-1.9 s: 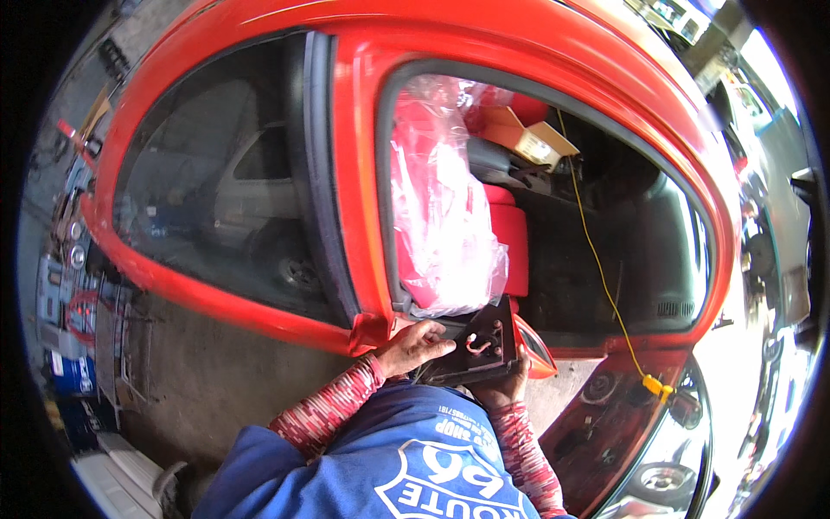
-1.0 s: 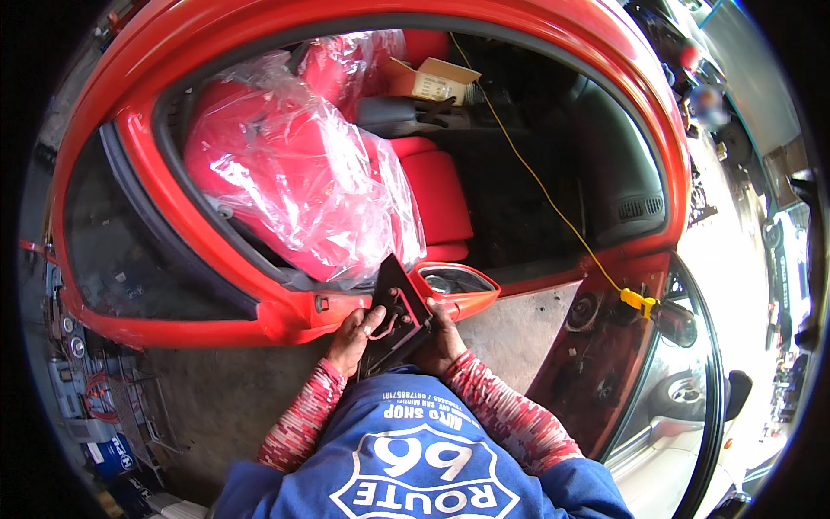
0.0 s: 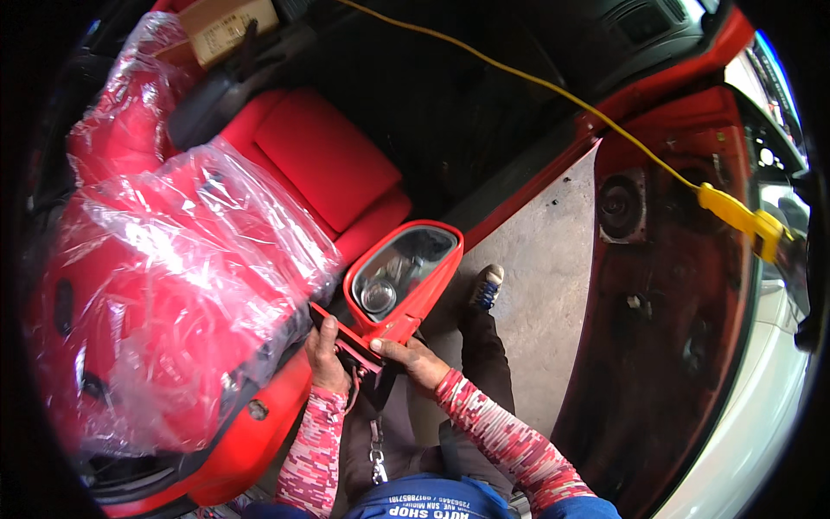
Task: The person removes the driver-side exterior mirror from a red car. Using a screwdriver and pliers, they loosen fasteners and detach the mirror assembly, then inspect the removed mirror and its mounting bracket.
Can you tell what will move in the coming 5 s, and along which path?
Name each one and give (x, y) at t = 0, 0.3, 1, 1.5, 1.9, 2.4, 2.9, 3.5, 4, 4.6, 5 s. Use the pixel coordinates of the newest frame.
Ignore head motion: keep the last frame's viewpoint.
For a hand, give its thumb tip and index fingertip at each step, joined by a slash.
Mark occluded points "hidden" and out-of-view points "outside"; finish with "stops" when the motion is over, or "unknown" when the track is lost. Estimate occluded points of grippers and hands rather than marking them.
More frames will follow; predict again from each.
red side mirror assembly: (392, 291) (402, 231) (343, 180) (320, 174) (311, 180) (290, 188) (286, 190) (282, 191) (286, 189) (291, 185) (298, 182)
left hand: (324, 318)/(337, 323) (330, 250)/(348, 261) (336, 227)/(291, 216) (323, 234)/(280, 231) (318, 245)/(277, 243) (311, 253)/(277, 249) (305, 255)/(279, 250) (301, 261)/(283, 254) (302, 260)/(281, 255) (308, 259)/(283, 255) (311, 251)/(284, 246)
right hand: (378, 341)/(366, 337) (432, 265)/(422, 264) (492, 140)/(505, 138) (499, 123)/(504, 122) (498, 105)/(506, 105) (532, 95)/(530, 87) (521, 85)/(518, 78) (536, 83)/(535, 81) (528, 95)/(532, 97) (521, 117)/(524, 115) (471, 106)/(463, 88)

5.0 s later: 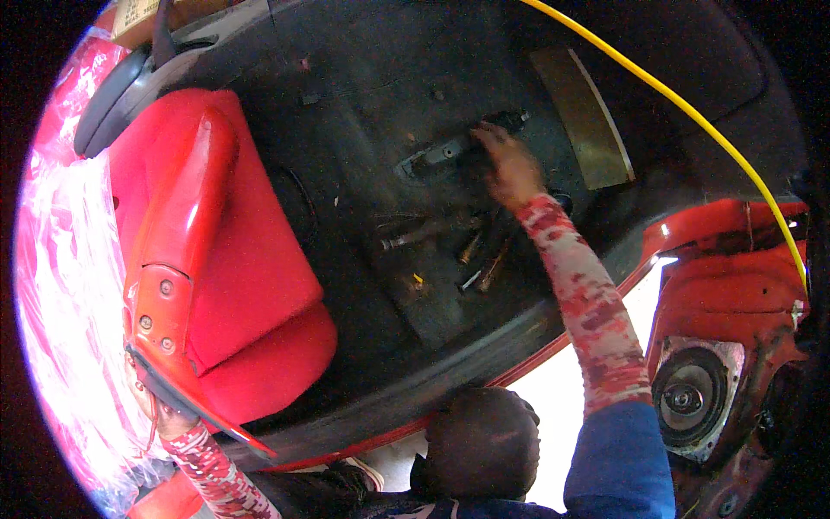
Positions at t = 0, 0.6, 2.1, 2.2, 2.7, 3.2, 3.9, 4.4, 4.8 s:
red side mirror assembly: (175, 249) (182, 247) (183, 247) (185, 245) (180, 261) (160, 281) (205, 266) (301, 221) (525, 125)
black window switch panel: (460, 145) (524, 188) (556, 193) (555, 192) (577, 178) (624, 164) (615, 168) (606, 173) (606, 173)
left hand: (176, 369)/(141, 351) (177, 368)/(136, 345) (163, 356)/(147, 334) (162, 358)/(144, 333) (161, 368)/(130, 348) (161, 377)/(130, 357) (157, 358)/(153, 327) (226, 276)/(265, 268) (363, 316)/(375, 289)
right hand: (487, 169)/(479, 136) (551, 198)/(522, 179) (566, 167)/(554, 164) (563, 166)/(552, 166) (584, 156)/(575, 158) (635, 147)/(630, 142) (582, 152)/(605, 133) (323, 348)/(332, 308) (533, 182)/(539, 177)

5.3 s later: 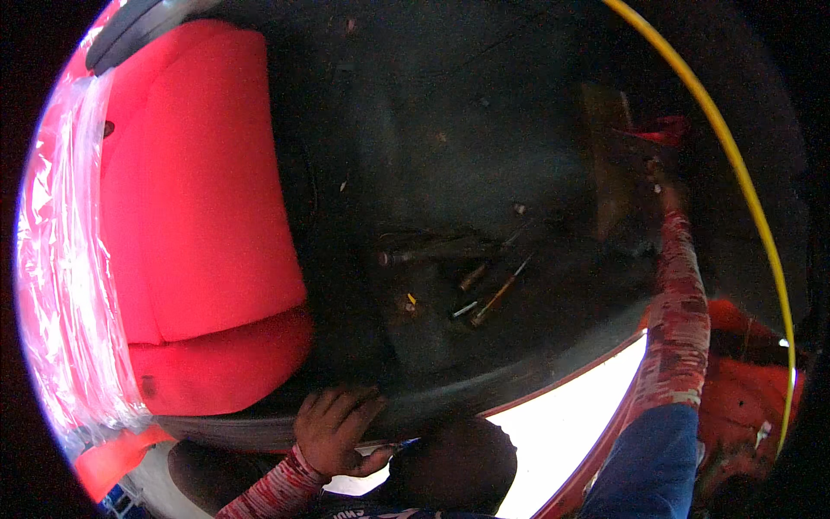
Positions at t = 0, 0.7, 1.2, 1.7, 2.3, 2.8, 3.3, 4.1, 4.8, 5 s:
bunch of locking pliers and screwdrivers: (467, 257) (467, 257) (460, 251) (461, 229) (361, 319) (243, 477) (278, 504) (230, 500) outside outside
left hand: (395, 443)/(379, 400) (398, 445)/(380, 400) (399, 438)/(382, 395) (399, 435)/(385, 390) (326, 363)/(402, 379) (306, 459)/(302, 372) (308, 448)/(329, 415) outside/(271, 445) outside outside
right hand: (649, 166)/(651, 166) (577, 218)/(600, 179) (490, 287)/(468, 224) (480, 254)/(484, 219) (404, 397)/(418, 337) (310, 488)/(258, 438) (318, 517)/(281, 471) outside unknown

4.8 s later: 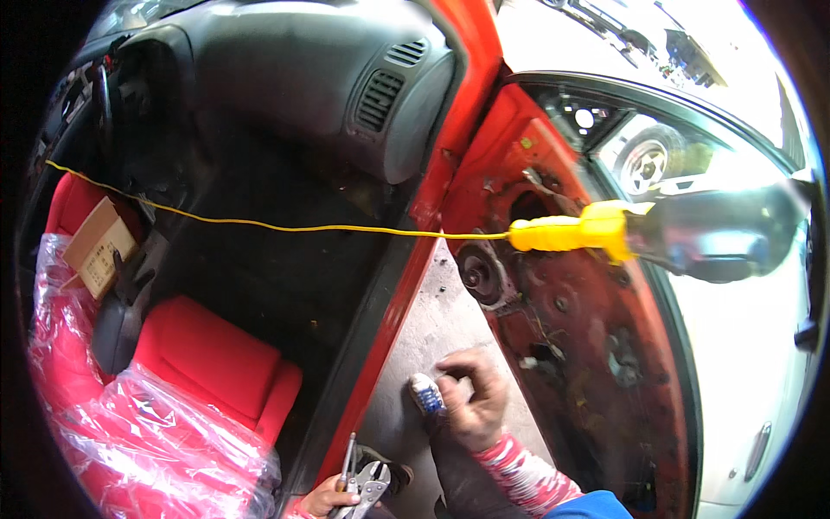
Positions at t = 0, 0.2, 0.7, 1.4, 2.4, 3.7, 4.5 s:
bunch of locking pliers and screwdrivers: (361, 487) (363, 512) outside outside outside outside outside
yellow corded work light: (648, 232) (648, 232) (638, 227) (705, 109) hidden (174, 469) (60, 252)
left hand: (356, 501)/(371, 479) outside/(369, 506) outside outside/(304, 517) unknown
right hand: (439, 379)/(444, 363) (588, 387)/(598, 361) (778, 247)/(757, 234) unknown

